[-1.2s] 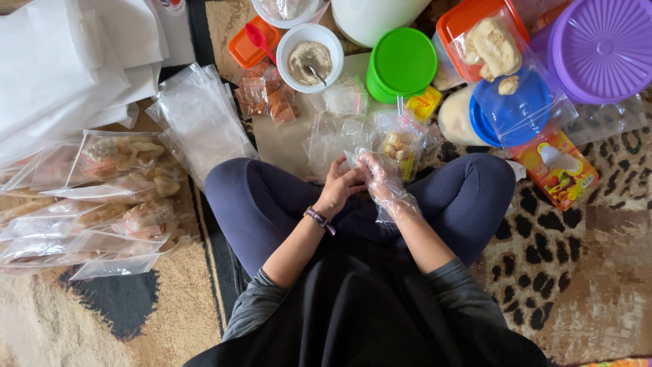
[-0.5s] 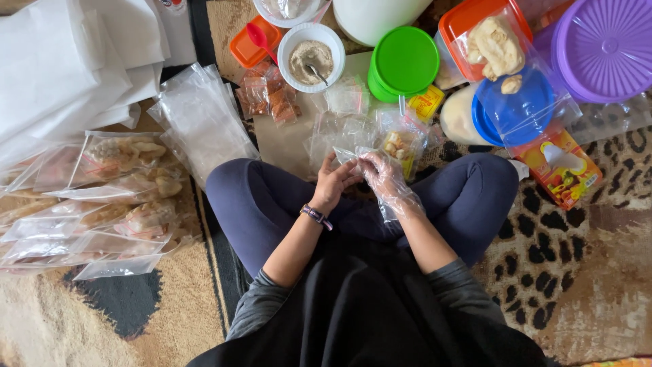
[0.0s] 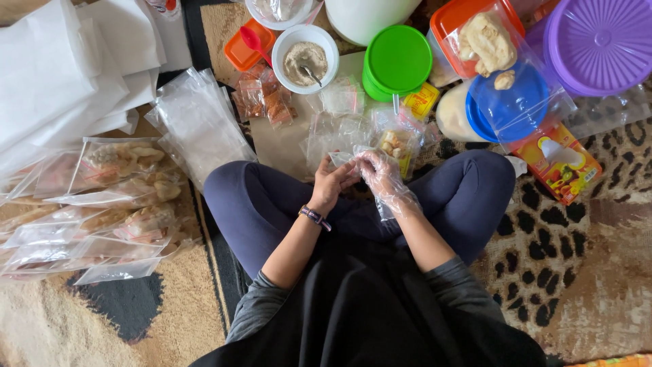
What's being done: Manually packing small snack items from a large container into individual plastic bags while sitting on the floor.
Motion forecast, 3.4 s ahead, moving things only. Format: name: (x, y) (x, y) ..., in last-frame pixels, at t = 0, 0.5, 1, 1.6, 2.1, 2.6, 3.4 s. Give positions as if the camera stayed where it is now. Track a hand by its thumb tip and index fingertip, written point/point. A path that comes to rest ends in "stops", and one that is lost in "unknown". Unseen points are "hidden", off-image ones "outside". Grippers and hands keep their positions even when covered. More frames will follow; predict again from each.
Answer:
small clear plastic bag: (343, 159) (342, 159) (342, 157) (281, 124) (276, 121) stops
metal spoon: (311, 75) (311, 75) (311, 75) (311, 75) (301, 62) (296, 57) (312, 57)
left hand: (353, 161)/(338, 151) (353, 162)/(336, 151) (353, 163)/(338, 150) (286, 127)/(278, 123) (281, 120)/(272, 118) stops
right hand: (357, 158)/(357, 155) (355, 160)/(357, 155) (353, 158)/(357, 155) (332, 122)/(342, 103) (309, 71)/(310, 67) (305, 71)/(300, 66) (328, 61)/(333, 60)

